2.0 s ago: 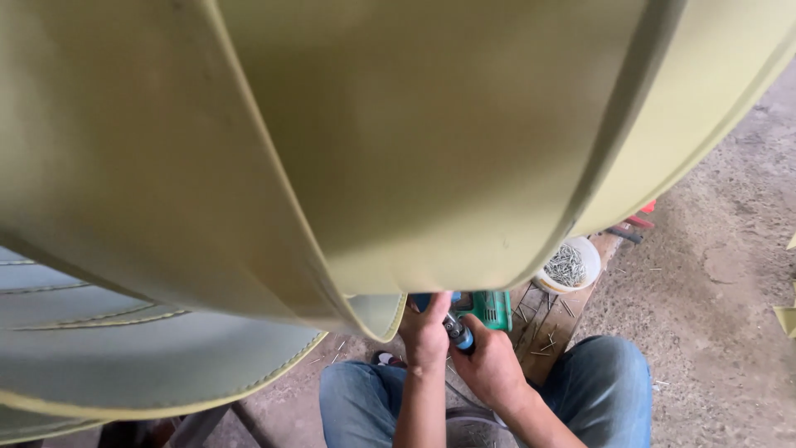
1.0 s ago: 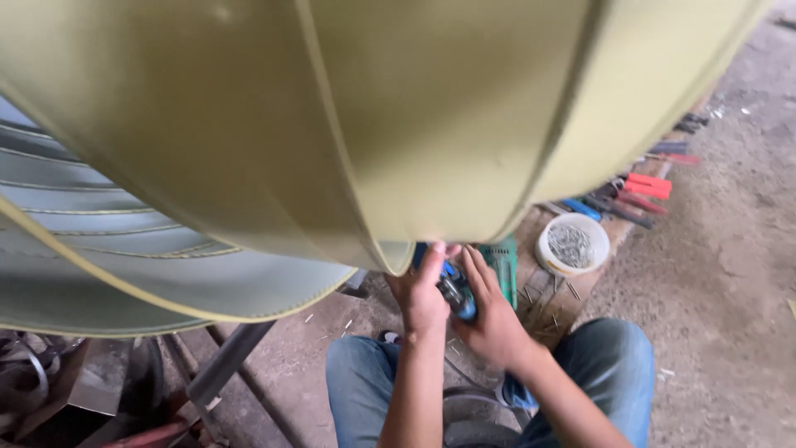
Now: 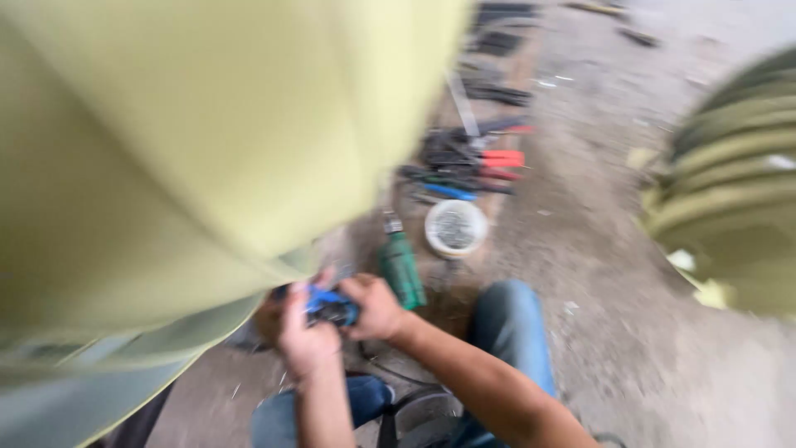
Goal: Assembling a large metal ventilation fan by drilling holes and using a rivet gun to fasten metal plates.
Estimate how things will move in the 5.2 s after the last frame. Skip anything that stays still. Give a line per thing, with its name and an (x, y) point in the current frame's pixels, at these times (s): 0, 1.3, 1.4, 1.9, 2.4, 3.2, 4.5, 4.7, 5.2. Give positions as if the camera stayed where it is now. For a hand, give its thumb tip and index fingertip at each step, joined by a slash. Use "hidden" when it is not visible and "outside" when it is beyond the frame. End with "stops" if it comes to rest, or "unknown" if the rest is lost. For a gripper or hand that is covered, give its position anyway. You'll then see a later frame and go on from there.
blue hand rivet gun: (326, 305) (426, 320) (431, 312) (437, 284) (428, 281) (402, 342) (390, 332) (373, 325) (379, 330)
small silver rivet: hidden hidden hidden hidden hidden hidden hidden (406, 295) (382, 310)
left hand: (300, 286)/(295, 267) (438, 367)/(422, 373) (443, 352)/(428, 359) (450, 322)/(427, 330) (430, 321)/(424, 342) (405, 378)/(391, 392) (402, 372)/(381, 368) (389, 370)/(371, 382) (382, 377)/(361, 381)
right hand: (341, 324)/(340, 294) (416, 346)/(414, 358) (417, 342)/(414, 355) (425, 326)/(424, 341) (435, 343)/(436, 321) (450, 221)/(452, 223) (400, 349)/(393, 343) (414, 314)/(411, 304) (395, 318)/(391, 307)

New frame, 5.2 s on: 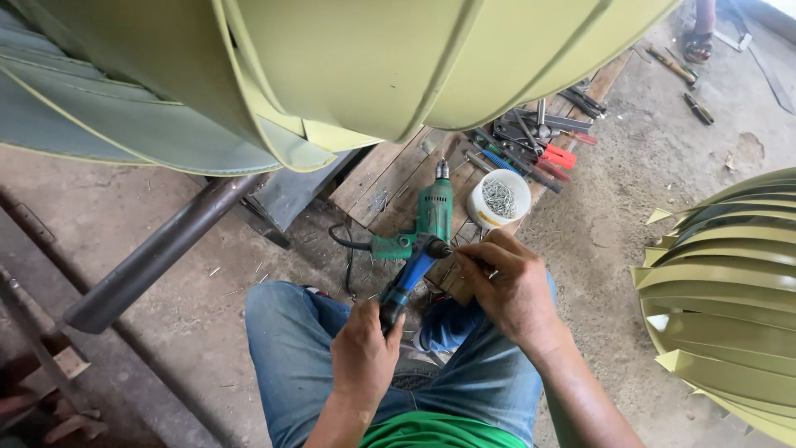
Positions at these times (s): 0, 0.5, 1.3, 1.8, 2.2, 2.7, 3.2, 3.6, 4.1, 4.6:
blue hand rivet gun: (414, 274) (410, 282) (415, 286) (532, 320) (503, 285) (445, 267) (494, 213) (508, 198) (505, 210) (505, 210)
large yellow-green metal turbine fan: (323, 68) (323, 68) (323, 68) (323, 68) (323, 68) (323, 68) (323, 68) (323, 68) (336, 48) (329, 63)
left hand: (402, 317)/(380, 312) (398, 324)/(375, 315) (411, 337)/(387, 341) (531, 356)/(507, 347) (502, 336)/(477, 328) (454, 318)/(430, 316) (488, 268)/(472, 252) (319, 214)/(332, 216) (50, 145)/(37, 145) (94, 121)/(71, 99)
right hand: (463, 261)/(463, 250) (467, 267)/(464, 264) (438, 250)/(469, 256) (552, 271)/(582, 285) (557, 258)/(583, 277) (504, 292)/(501, 272) (505, 246)/(505, 243) (519, 226)/(533, 213) (444, 103)/(407, 102) (436, 76)/(415, 75)

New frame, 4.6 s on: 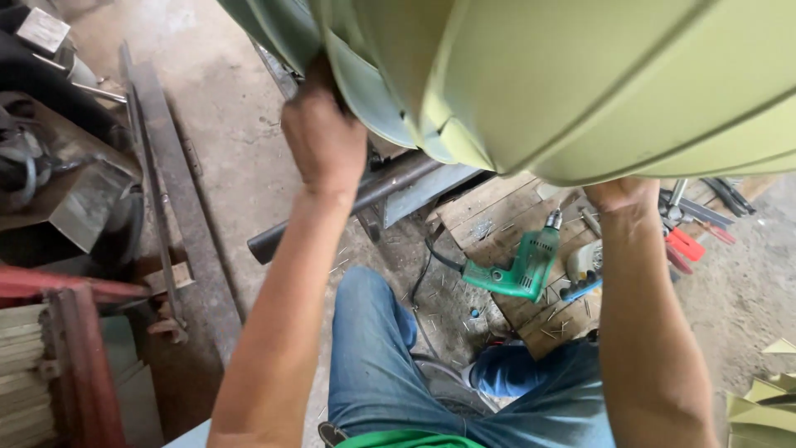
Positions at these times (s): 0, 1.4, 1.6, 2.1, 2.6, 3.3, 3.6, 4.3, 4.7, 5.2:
green electric drill: (532, 263) (532, 263) (532, 263) (532, 263) (532, 263) (549, 255) (575, 277) (640, 297) (625, 291) (623, 291)
large yellow-green metal turbine fan: (535, 81) (574, 56) (569, 60) (570, 43) (532, 68) (518, 74) (522, 69) (538, 64) (547, 58) (526, 71)
left hand: (357, 81)/(352, 59) (536, 153)/(534, 143) (541, 153)/(533, 139) (524, 159)/(514, 138) (516, 161)/(504, 142) (507, 171)/(493, 153) (558, 154)/(536, 128) (570, 155)/(554, 139) (569, 157)/(542, 130) (532, 163)/(513, 146)
right hand: (639, 123)/(617, 115) (578, 159)/(585, 147) (583, 161)/(594, 141) (577, 171)/(595, 146) (527, 257)/(534, 254) (548, 257)/(548, 269) (589, 292)/(590, 281) (629, 343)/(682, 309) (600, 322)/(665, 295) (587, 314)/(658, 292)

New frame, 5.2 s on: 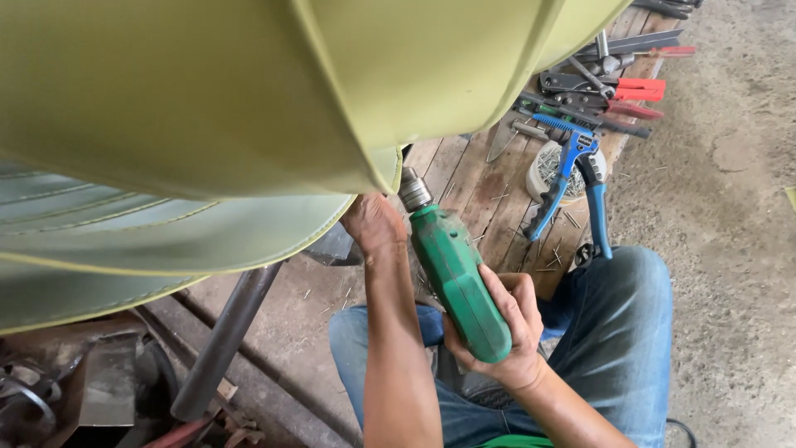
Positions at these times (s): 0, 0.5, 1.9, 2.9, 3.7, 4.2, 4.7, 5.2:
blue hand rivet gun: (573, 168) (573, 168) (573, 168) (444, 213) (406, 224) (414, 222) (405, 215) (424, 225)
green electric drill: (456, 279) (458, 277) (472, 203) (454, 207) stops
large yellow-green metal turbine fan: (249, 124) (252, 119) (256, 117) (241, 109) (278, 98) (281, 105) (275, 90) (275, 90)
left hand: (355, 173)/(339, 162) (347, 178)/(340, 163) (347, 182)/(335, 165) (363, 165)/(321, 159) (362, 195)/(347, 183) (365, 199)/(355, 186) (403, 219)/(391, 187) (422, 207)/(384, 173)
right hand: (451, 310)/(484, 263) (453, 314)/(484, 264) (488, 219)/(490, 231) (419, 228)/(432, 218) (402, 244)/(418, 206) (396, 238)/(403, 213) (400, 232)/(420, 197) (442, 262)/(447, 192)

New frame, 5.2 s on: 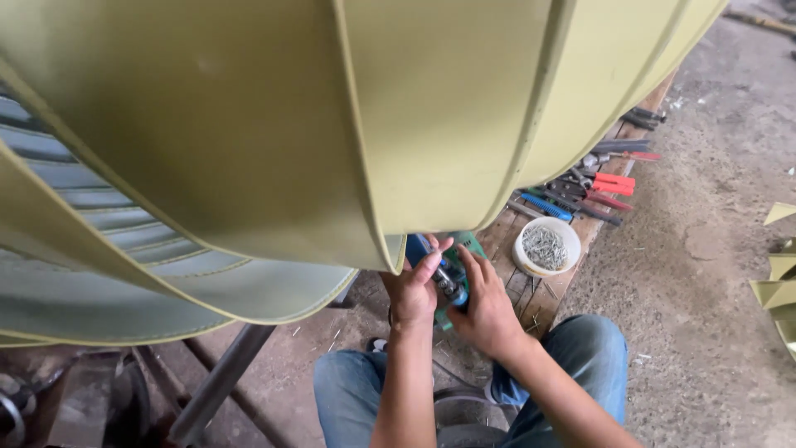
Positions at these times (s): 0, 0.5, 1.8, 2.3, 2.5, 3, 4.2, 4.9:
blue hand rivet gun: (438, 271) (430, 259) (410, 262) (417, 251) (425, 252) (502, 318) (509, 337) (467, 376)
left hand: (439, 256)/(405, 220) (434, 253)/(400, 220) (413, 256)/(383, 211) (456, 264)/(419, 236) (460, 251)/(434, 255) (485, 379)/(467, 333) (516, 400)/(493, 405) (466, 417)/(435, 425)
right hand: (450, 308)/(461, 243) (433, 283)/(440, 250) (424, 292)/(430, 245) (422, 292)/(427, 255) (432, 274)/(441, 247) (469, 344)/(465, 333) (535, 341)/(497, 352) (535, 258)/(534, 253)

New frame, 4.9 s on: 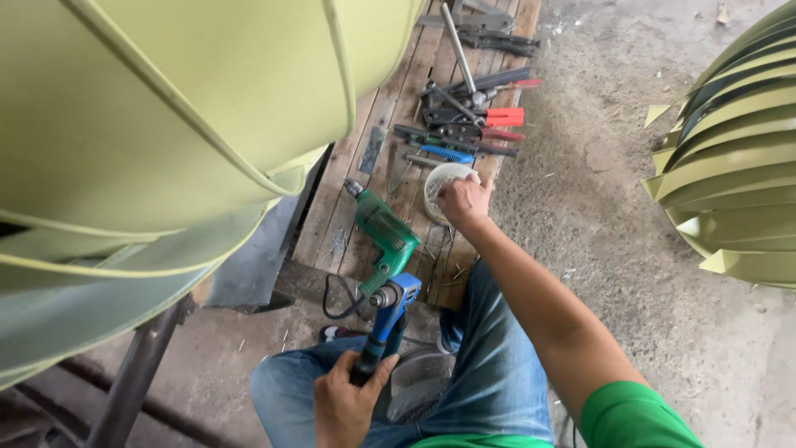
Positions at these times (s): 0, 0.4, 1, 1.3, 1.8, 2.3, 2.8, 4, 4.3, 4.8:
blue hand rivet gun: (386, 321) (383, 318) (384, 322) (383, 321) (379, 314) (377, 313) (388, 301) (353, 312) (354, 314) (359, 317)
small silver rivet: hidden hidden hidden hidden hidden hidden (444, 222) (355, 302) (354, 305) hidden
left hand: (390, 358)/(366, 375) (383, 361)/(359, 372) (386, 362)/(362, 375) (387, 360)/(367, 373) (385, 353)/(366, 373) (384, 352)/(364, 371) (393, 345)/(370, 358) (343, 362)/(324, 367) (343, 366)/(321, 368) (351, 369)/(328, 370)
right hand: (441, 203)/(441, 199) (436, 208)/(427, 204) (436, 201)/(437, 197) (433, 210)/(424, 205) (434, 206)/(426, 199) (434, 190)/(435, 188) (459, 196)/(459, 197) (363, 303)/(357, 291) (365, 306)/(362, 293) (362, 312)/(349, 290)

